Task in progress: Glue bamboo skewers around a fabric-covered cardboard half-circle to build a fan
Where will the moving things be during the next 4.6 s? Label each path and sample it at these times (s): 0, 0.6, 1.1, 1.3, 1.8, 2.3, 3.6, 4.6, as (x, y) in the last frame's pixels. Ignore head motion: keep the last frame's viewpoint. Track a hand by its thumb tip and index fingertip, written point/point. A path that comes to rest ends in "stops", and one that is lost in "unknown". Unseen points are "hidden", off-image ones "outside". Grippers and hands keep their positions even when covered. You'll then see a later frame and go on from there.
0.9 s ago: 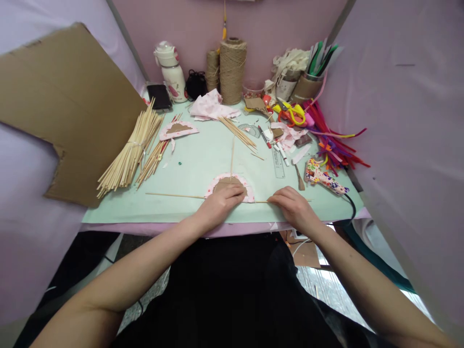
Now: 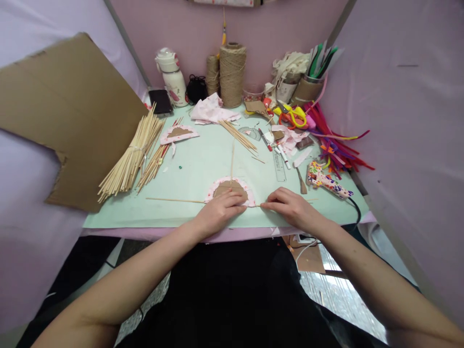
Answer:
left hand: (242, 210)/(249, 210) (241, 209)/(249, 211) (243, 209)/(250, 209) (244, 209)/(251, 209) (244, 208)/(250, 207) (241, 210)/(253, 207) (259, 203)/(256, 205) (246, 222)/(251, 205)
right hand: (272, 205)/(259, 207) (273, 203)/(259, 207) (273, 206)/(258, 207) (275, 203)/(259, 207) (273, 206)/(261, 205) (273, 207)/(260, 208) (271, 208)/(260, 208) (260, 219)/(250, 212)

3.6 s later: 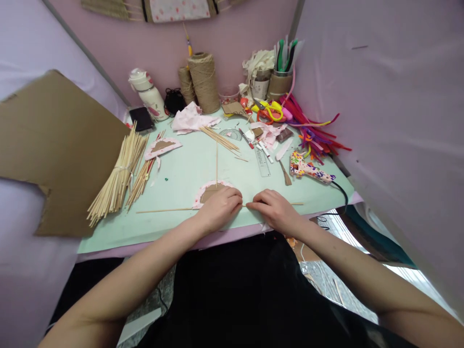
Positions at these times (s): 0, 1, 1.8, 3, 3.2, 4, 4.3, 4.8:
bamboo skewer: (268, 205) (268, 204) (267, 207) (259, 197) (259, 197) (255, 201) stops
left hand: (244, 202)/(243, 205) (234, 223)/(238, 206) (185, 210)/(184, 201) (184, 213)/(185, 213) (184, 212)/(186, 213) (184, 214)/(185, 213) (194, 213)/(188, 210) (191, 213)/(189, 212)
right hand: (256, 206)/(246, 207) (247, 218)/(237, 213) (246, 211)/(244, 197) (241, 199)/(241, 201) (239, 201)/(239, 202) (231, 205)/(231, 199) (232, 205)/(231, 200) (220, 226)/(222, 224)

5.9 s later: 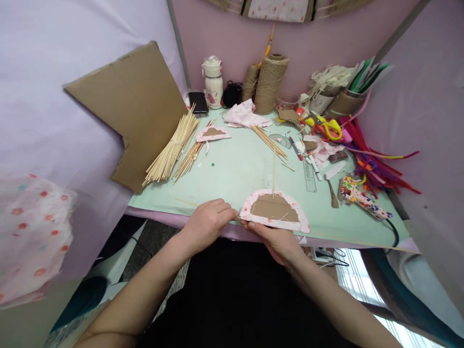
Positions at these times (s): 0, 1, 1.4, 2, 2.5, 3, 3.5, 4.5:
fabric-covered cardboard half-circle with skewers: (274, 210) (274, 205) (273, 202) (251, 191) (251, 191) (248, 191) (253, 192) (257, 191)
bamboo skewer: hidden hidden hidden (304, 208) (301, 207) (303, 208) (309, 206) (319, 207)
left hand: (232, 214)/(234, 219) (233, 214)/(235, 219) (234, 214)/(235, 219) (227, 200)/(226, 201) (223, 200)/(229, 203) (227, 203)/(228, 196) (237, 202)/(238, 194) (248, 214)/(252, 200)
right hand: (248, 223)/(250, 213) (246, 219)/(250, 212) (247, 217)/(250, 211) (256, 207)/(251, 207) (249, 203)/(240, 203) (261, 202)/(252, 197) (286, 204)/(285, 205) (281, 207)/(276, 201)

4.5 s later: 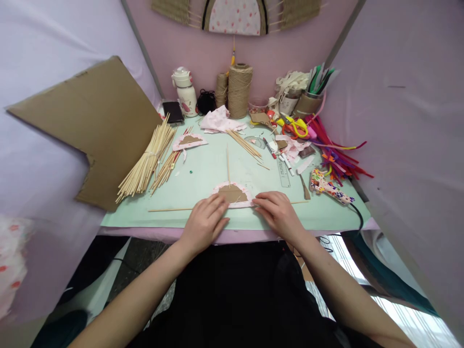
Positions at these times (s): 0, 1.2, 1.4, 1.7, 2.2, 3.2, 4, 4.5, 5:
fabric-covered cardboard half-circle with skewers: (233, 194) (230, 193) (230, 194) (229, 192) stops
bamboo skewer: hidden hidden hidden hidden hidden (241, 149) (182, 164) (193, 166) (192, 166)
colorful patterned hot glue gun: (327, 187) (327, 187) (327, 187) (327, 187) (327, 187) (327, 187) (325, 185) (326, 186) (336, 170)
left hand: (227, 217)/(230, 203) (223, 205)/(225, 189) (220, 205)/(220, 183) (218, 199)/(219, 176) (227, 194)/(226, 174) (222, 173)/(221, 168) (191, 159)/(188, 161) (200, 162)/(198, 160) (200, 163)/(197, 161)
right hand: (257, 206)/(252, 202) (241, 199)/(235, 190) (255, 191)/(251, 182) (297, 172)/(295, 166) (284, 165)/(281, 167) (253, 165)/(250, 168) (323, 195)/(328, 183) (321, 194)/(325, 182) (316, 184)/(322, 189)

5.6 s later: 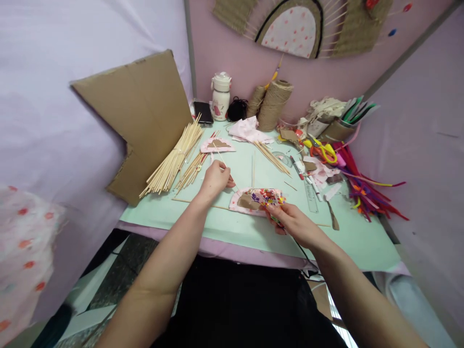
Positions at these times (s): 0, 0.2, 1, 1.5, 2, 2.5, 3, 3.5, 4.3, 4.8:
fabric-covered cardboard half-circle with skewers: (248, 201) (248, 201) (251, 203) (255, 203) (253, 204) (248, 201) (251, 203) (252, 203) (270, 205) (275, 207)
bamboo skewer: (316, 225) (316, 225) (316, 225) (316, 225) (316, 225) (308, 219) (310, 222) (312, 223) (339, 227) (352, 228)
bamboo skewer: (221, 174) (217, 177) (223, 200) (226, 200) (225, 207) (223, 207) (226, 207) (226, 207) (244, 209) (241, 212)
colorful patterned hot glue gun: (267, 200) (265, 202) (275, 208) (290, 207) (297, 212) (363, 208) (359, 206) (361, 206) (382, 216) (362, 218)
left hand: (229, 170)/(227, 168) (225, 174)/(222, 172) (233, 205)/(237, 196) (235, 203)/(236, 196) (226, 210)/(231, 205) (226, 208)/(226, 206) (230, 209)/(230, 207) (230, 209)/(229, 207) (245, 210)/(247, 208) (241, 213)/(245, 212)
right hand: (265, 204)/(273, 220) (264, 207)/(273, 223) (272, 216)/(281, 231) (287, 215)/(294, 231) (292, 219)/(297, 234) (343, 210)/(344, 211) (340, 213)/(347, 211) (346, 216)/(351, 213) (370, 225)/(371, 220) (343, 223)/(342, 221)

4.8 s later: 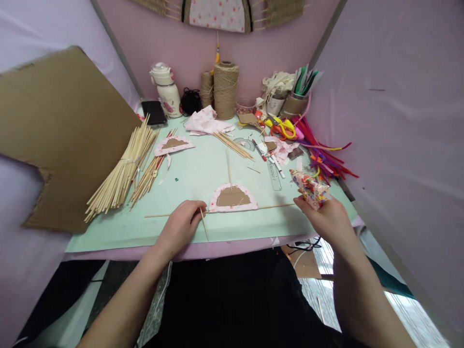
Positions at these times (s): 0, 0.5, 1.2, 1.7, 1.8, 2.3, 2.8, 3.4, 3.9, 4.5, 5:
bamboo skewer: (202, 211) (167, 200) (241, 202) (241, 202) (242, 202) (240, 203) (240, 203) (241, 203) (250, 215) (251, 216) (234, 211)
colorful patterned hot glue gun: (312, 189) (383, 193) (275, 199) (274, 198) (274, 198) (274, 196) (273, 196) (278, 197) (277, 197) (292, 195) (319, 196)
left hand: (201, 212)/(206, 210) (178, 209)/(181, 205) (241, 206)/(245, 198) (242, 207)/(245, 197) (242, 207)/(246, 198) (241, 207)/(246, 198) (241, 207)/(247, 200) (242, 208)/(246, 198) (252, 216)/(257, 209) (253, 220)/(259, 213) (234, 212)/(244, 206)
right hand: (296, 198)/(298, 195) (345, 203)/(349, 202) (275, 206)/(271, 198) (273, 206)/(268, 199) (272, 206)/(269, 199) (272, 205)/(269, 198) (271, 206)/(268, 199) (273, 206)/(272, 200) (274, 206)/(272, 199) (284, 203)/(283, 201) (302, 204)/(302, 202)

